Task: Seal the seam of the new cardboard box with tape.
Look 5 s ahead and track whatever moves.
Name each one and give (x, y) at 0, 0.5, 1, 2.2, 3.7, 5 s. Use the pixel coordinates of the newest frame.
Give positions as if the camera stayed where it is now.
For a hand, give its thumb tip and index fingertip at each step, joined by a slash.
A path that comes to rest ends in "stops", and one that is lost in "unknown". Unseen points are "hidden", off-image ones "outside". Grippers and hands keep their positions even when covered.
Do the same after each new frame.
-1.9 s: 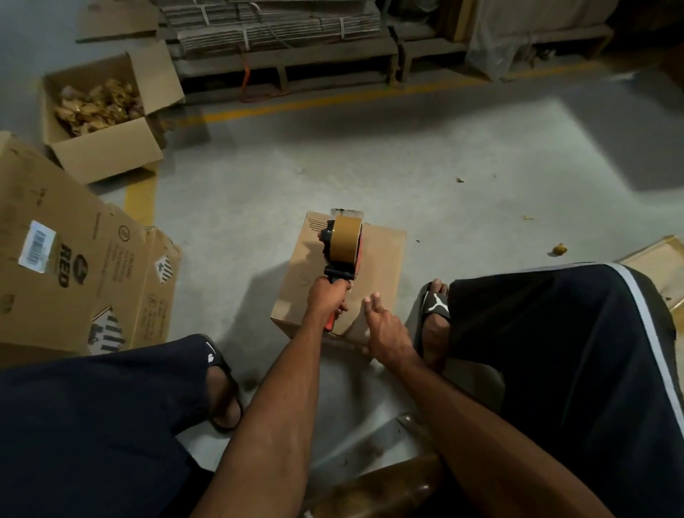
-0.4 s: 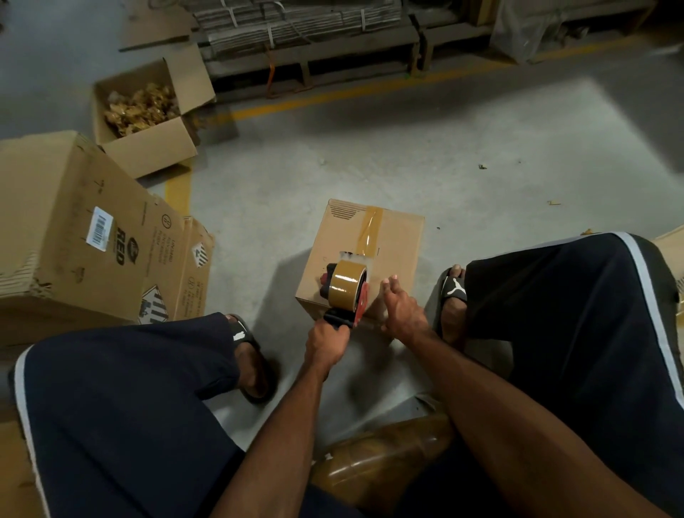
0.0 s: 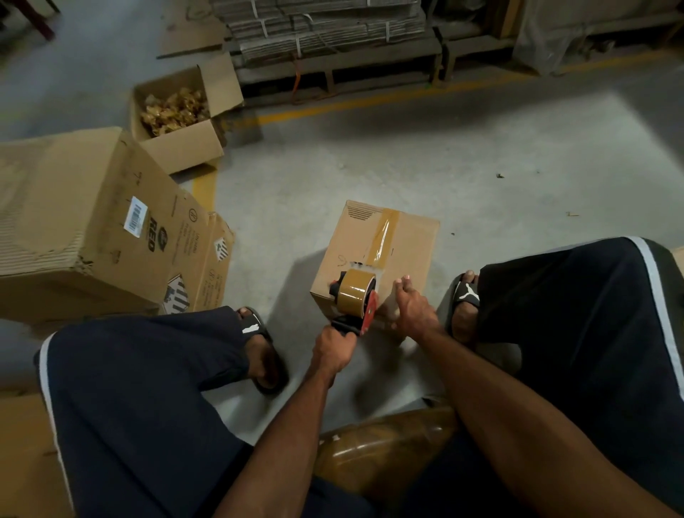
small brown cardboard box: (376, 267) (376, 263) (373, 250) (369, 241) (364, 234) (364, 234)
red and black tape dispenser with brown tape: (355, 299) (355, 296) (351, 282) (348, 291) (357, 297) (355, 297)
left hand: (351, 334)/(345, 338) (352, 335)/(349, 340) (348, 318)/(345, 324) (348, 331)/(347, 335) (354, 330)/(345, 327) (358, 329)/(348, 329)
right hand: (393, 326)/(401, 278) (386, 314)/(402, 283) (387, 301)/(397, 268) (377, 287)/(394, 247) (354, 320)/(378, 286) (353, 317)/(372, 283)

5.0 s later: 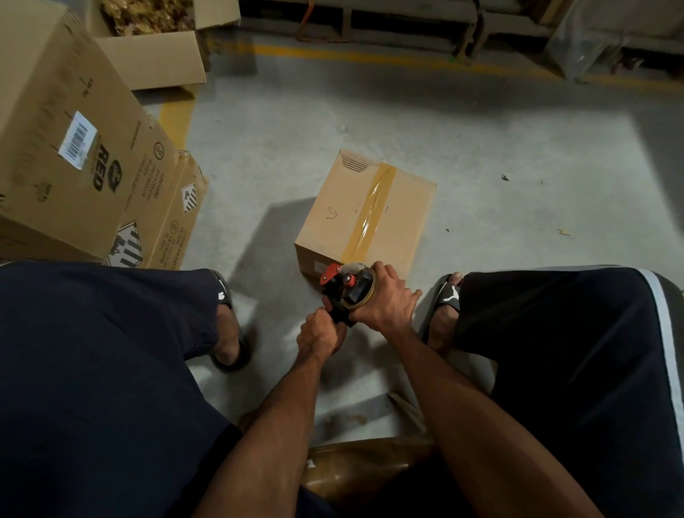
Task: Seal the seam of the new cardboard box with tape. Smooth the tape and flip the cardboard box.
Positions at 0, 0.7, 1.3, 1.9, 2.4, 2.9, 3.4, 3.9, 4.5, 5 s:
small brown cardboard box: (367, 219) (367, 219) (367, 219) (367, 219) (366, 222) (368, 228) (374, 243) stops
red and black tape dispenser with brown tape: (345, 289) (346, 289) (335, 291) (332, 301) (286, 305) (274, 293) stops
left hand: (340, 323)/(327, 319) (342, 320)/(328, 318) (333, 326)/(321, 325) (328, 333)/(319, 334) (297, 326)/(288, 333) (299, 318)/(284, 319) (332, 274)/(318, 264) (331, 236)/(323, 251) (343, 234)/(312, 240) (351, 240)/(309, 233)
right hand: (339, 313)/(366, 277) (340, 305)/(366, 277) (329, 317)/(357, 273) (322, 314)/(360, 281) (337, 304)/(360, 277) (332, 304)/(343, 290) (340, 292)/(338, 288) (347, 270)/(352, 246) (370, 248)/(376, 240) (377, 253)/(370, 239)

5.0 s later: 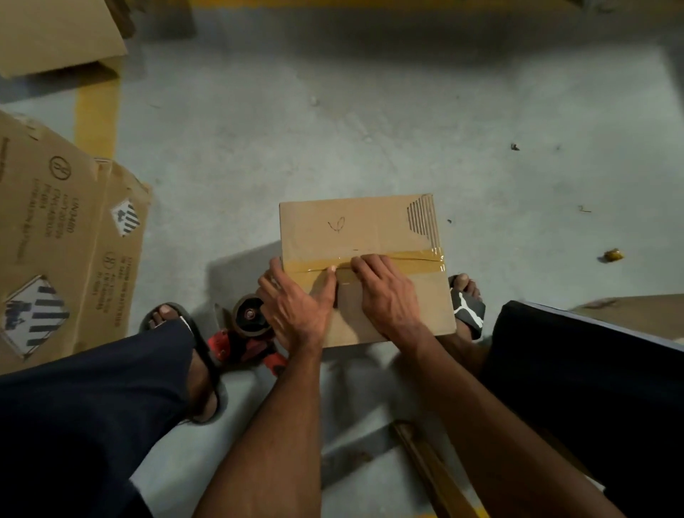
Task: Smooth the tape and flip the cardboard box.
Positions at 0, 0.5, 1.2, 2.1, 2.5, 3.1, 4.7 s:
small brown cardboard box: (364, 269) (360, 271) (360, 269) (361, 269) (375, 280) (374, 329) (361, 303)
left hand: (333, 269)/(278, 262) (333, 267)/(277, 263) (333, 267)/(281, 264) (333, 266)/(286, 271) (336, 276)/(293, 263) (340, 386)/(302, 344) (280, 352)/(277, 353)
right hand: (368, 281)/(357, 263) (413, 267)/(412, 261) (405, 260)/(401, 252) (441, 254)/(435, 262) (443, 280)/(446, 293) (402, 393)/(408, 401) (319, 388)/(309, 321)

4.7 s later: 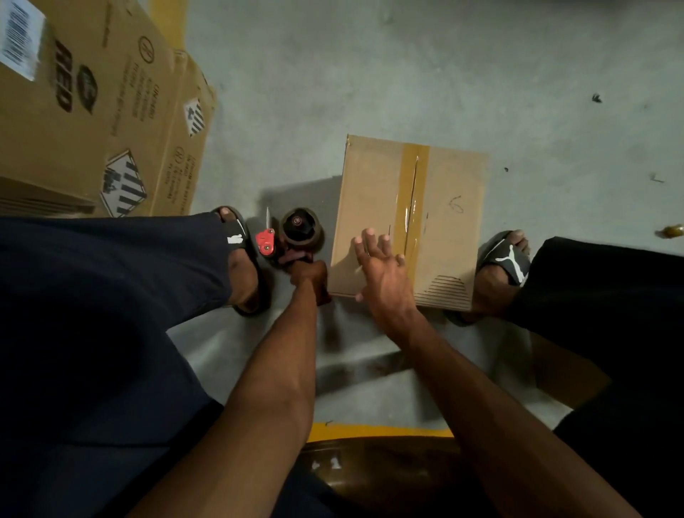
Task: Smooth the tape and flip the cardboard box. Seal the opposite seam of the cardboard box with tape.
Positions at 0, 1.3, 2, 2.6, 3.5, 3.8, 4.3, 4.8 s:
red and black tape dispenser with brown tape: (292, 238) outside outside outside outside (521, 8) (515, 60) (470, 91)
left hand: (322, 263)/(317, 266) (452, 1)/(422, 13) outside/(416, 9) (443, 31)/(419, 28) (445, 111)/(442, 108) (449, 117)/(449, 118) (456, 118)/(450, 137) (424, 124)/(414, 123)
right hand: (360, 291)/(361, 230) outside outside outside/(447, 57) (506, 92)/(493, 104) (570, 96)/(553, 100) (620, 103)/(631, 123) (535, 131)/(541, 143)

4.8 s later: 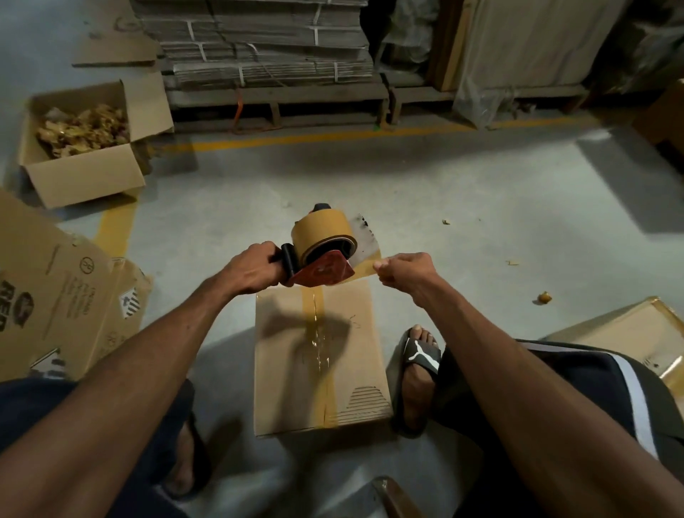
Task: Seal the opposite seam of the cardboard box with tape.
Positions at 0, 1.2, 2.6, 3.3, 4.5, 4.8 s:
small brown cardboard box: (321, 356) (321, 356) (318, 353) (314, 333) stops
red and black tape dispenser with brown tape: (322, 250) (334, 258) (323, 259) (247, 271) (240, 295) (235, 304)
left hand: (292, 278)/(285, 279) (304, 271)/(300, 264) (302, 286)/(295, 273) (243, 320)/(240, 318) (226, 335)/(228, 331) (221, 346)/(220, 340)
right hand: (372, 264)/(381, 270) (374, 282)/(376, 283) (356, 274)/(359, 286) (281, 264)/(288, 265) (277, 267)/(289, 263) (274, 267)/(289, 264)

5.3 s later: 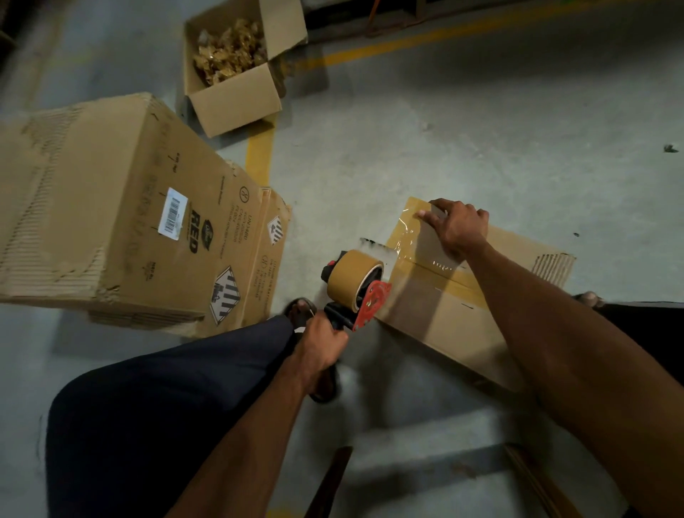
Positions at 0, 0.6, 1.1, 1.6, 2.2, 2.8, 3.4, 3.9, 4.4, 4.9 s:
red and black tape dispenser with brown tape: (356, 288) (364, 283) (373, 280) (368, 288) (357, 319) (362, 326) (373, 352) (349, 352) (343, 293) (343, 315)
left hand: (341, 333)/(339, 325) (344, 331)/(342, 330) (358, 330)/(355, 332) (359, 340)/(354, 348) (346, 380)/(337, 391) (349, 377)/(336, 365) (346, 389)/(342, 376) (349, 372)/(332, 360) (359, 346)/(349, 319) (426, 325)/(424, 341)
right hand: (420, 208)/(436, 205) (370, 321)/(392, 269) (395, 330)/(400, 265) (396, 329)/(400, 267) (410, 330)/(396, 265) (334, 372)/(388, 287) (361, 376)/(399, 339) (387, 360)/(403, 343) (399, 364)/(408, 345) (422, 352)/(429, 323)

